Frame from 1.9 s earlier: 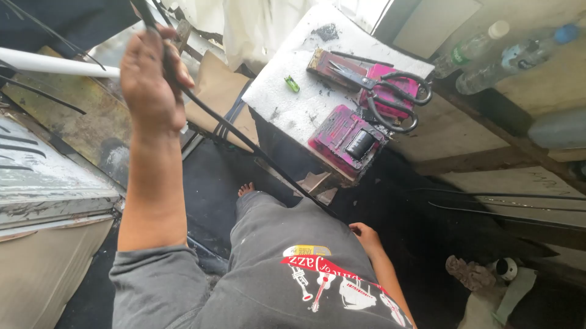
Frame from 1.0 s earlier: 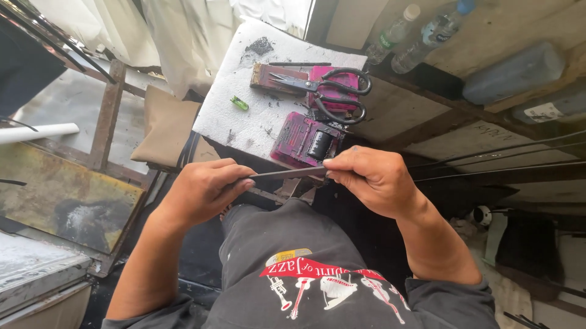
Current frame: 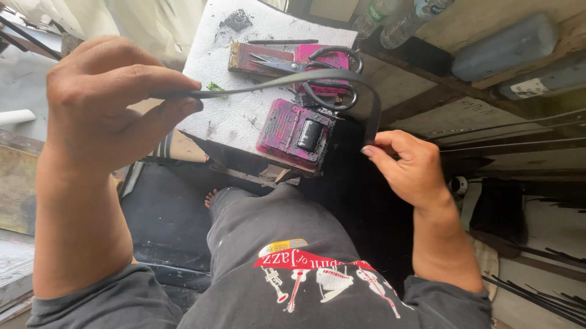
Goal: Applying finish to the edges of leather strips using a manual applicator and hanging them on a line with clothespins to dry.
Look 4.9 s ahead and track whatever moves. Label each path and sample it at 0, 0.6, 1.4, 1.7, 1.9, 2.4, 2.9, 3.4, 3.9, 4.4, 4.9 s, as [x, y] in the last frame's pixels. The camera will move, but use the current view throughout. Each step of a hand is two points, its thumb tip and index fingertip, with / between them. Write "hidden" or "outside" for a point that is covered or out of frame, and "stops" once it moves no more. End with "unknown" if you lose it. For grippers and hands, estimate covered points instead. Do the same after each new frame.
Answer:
black leather strip: [247, 89] [285, 107] [243, 93] [195, 82] [153, 79] [148, 65] [182, 95] [185, 96] [192, 94] [198, 93] [208, 93]
left hand: [204, 91]/[192, 89] [246, 108]/[240, 104] [200, 89]/[192, 89] [144, 79]/[136, 77] [114, 86]/[107, 76] [92, 66]/[85, 61] [145, 89]/[137, 78] [291, 125]/[289, 124] [300, 121]/[298, 127] [298, 126]/[302, 127] [298, 127]/[303, 128]
right hand: [366, 148]/[372, 146] [318, 134]/[322, 127] [320, 130]/[325, 129] [318, 126]/[320, 128] [316, 126]/[316, 127] [310, 128]/[304, 123] [308, 126]/[304, 130] [308, 123]/[304, 127] [318, 127]/[313, 130] [334, 131]/[330, 138] [360, 137]/[359, 148]

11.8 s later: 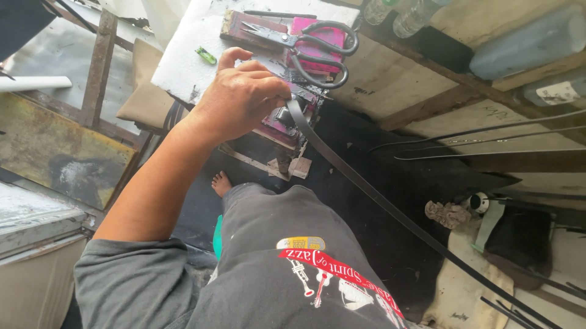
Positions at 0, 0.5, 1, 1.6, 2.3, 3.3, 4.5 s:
black leather strip: [412, 228] [409, 230] [424, 245] [413, 240] [449, 273] outside outside
left hand: [281, 94]/[282, 98] [290, 104]/[290, 104] [347, 110]/[336, 116] [559, 147]/[545, 165] outside outside outside

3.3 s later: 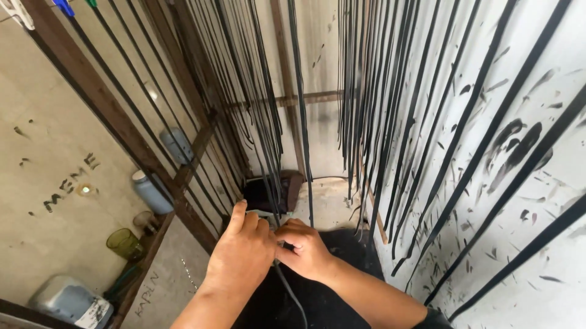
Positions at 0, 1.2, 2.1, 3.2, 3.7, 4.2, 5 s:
black leather strip: [293, 297] [300, 238] [367, 269] outside outside outside outside
left hand: [259, 240]/[254, 247] [292, 156]/[289, 159] [387, 132]/[392, 126] unknown
right hand: [266, 244]/[270, 245] [303, 204]/[304, 202] [420, 228]/[423, 224] outside outside outside outside

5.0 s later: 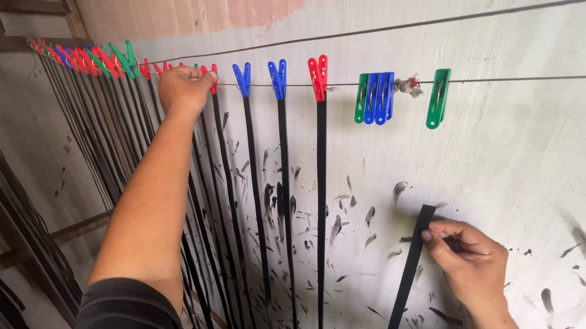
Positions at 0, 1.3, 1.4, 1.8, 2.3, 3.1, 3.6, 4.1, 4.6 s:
red clothespin: [319, 78] [319, 78] [319, 78] [319, 78] [319, 78] [319, 78] [322, 72] [307, 70] [289, 72]
blue clothespin: [278, 80] [278, 80] [278, 80] [278, 80] [277, 73] [259, 70] [253, 71] stops
blue clothespin: [243, 80] [230, 75] [229, 75] hidden hidden hidden [229, 74] stops
black leather strip: [321, 215] [321, 215] [321, 215] [321, 215] [321, 215] [321, 215] [321, 213] [308, 210] [291, 208]
black leather strip: [287, 210] [287, 210] [287, 210] [287, 210] [284, 203] [266, 203] stops
black leather strip: [230, 192] [237, 203] stops
left hand: [213, 73]/[203, 78] [233, 72]/[227, 73] [232, 73]/[225, 76] [263, 69]/[260, 69] [278, 73]/[275, 72] [273, 58]/[259, 48] [328, 75]/[315, 72] [309, 70]/[303, 74] [292, 70]/[286, 76]

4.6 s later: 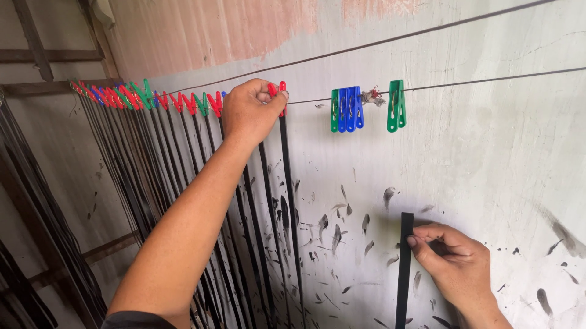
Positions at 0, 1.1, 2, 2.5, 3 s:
black leather strip: [404, 272] [349, 241] [338, 226] [332, 224] [333, 222]
green clothespin: [334, 111] [326, 107] [320, 99] [323, 99] [324, 94]
left hand: [283, 94]/[279, 99] [328, 129]/[332, 88] [318, 96]/[321, 77] [320, 97]/[324, 77] [321, 99]/[323, 67]
right hand: [413, 241]/[414, 234] [354, 174]/[353, 170] [347, 146]/[346, 146] [346, 139]/[350, 147] [401, 145]/[406, 121]

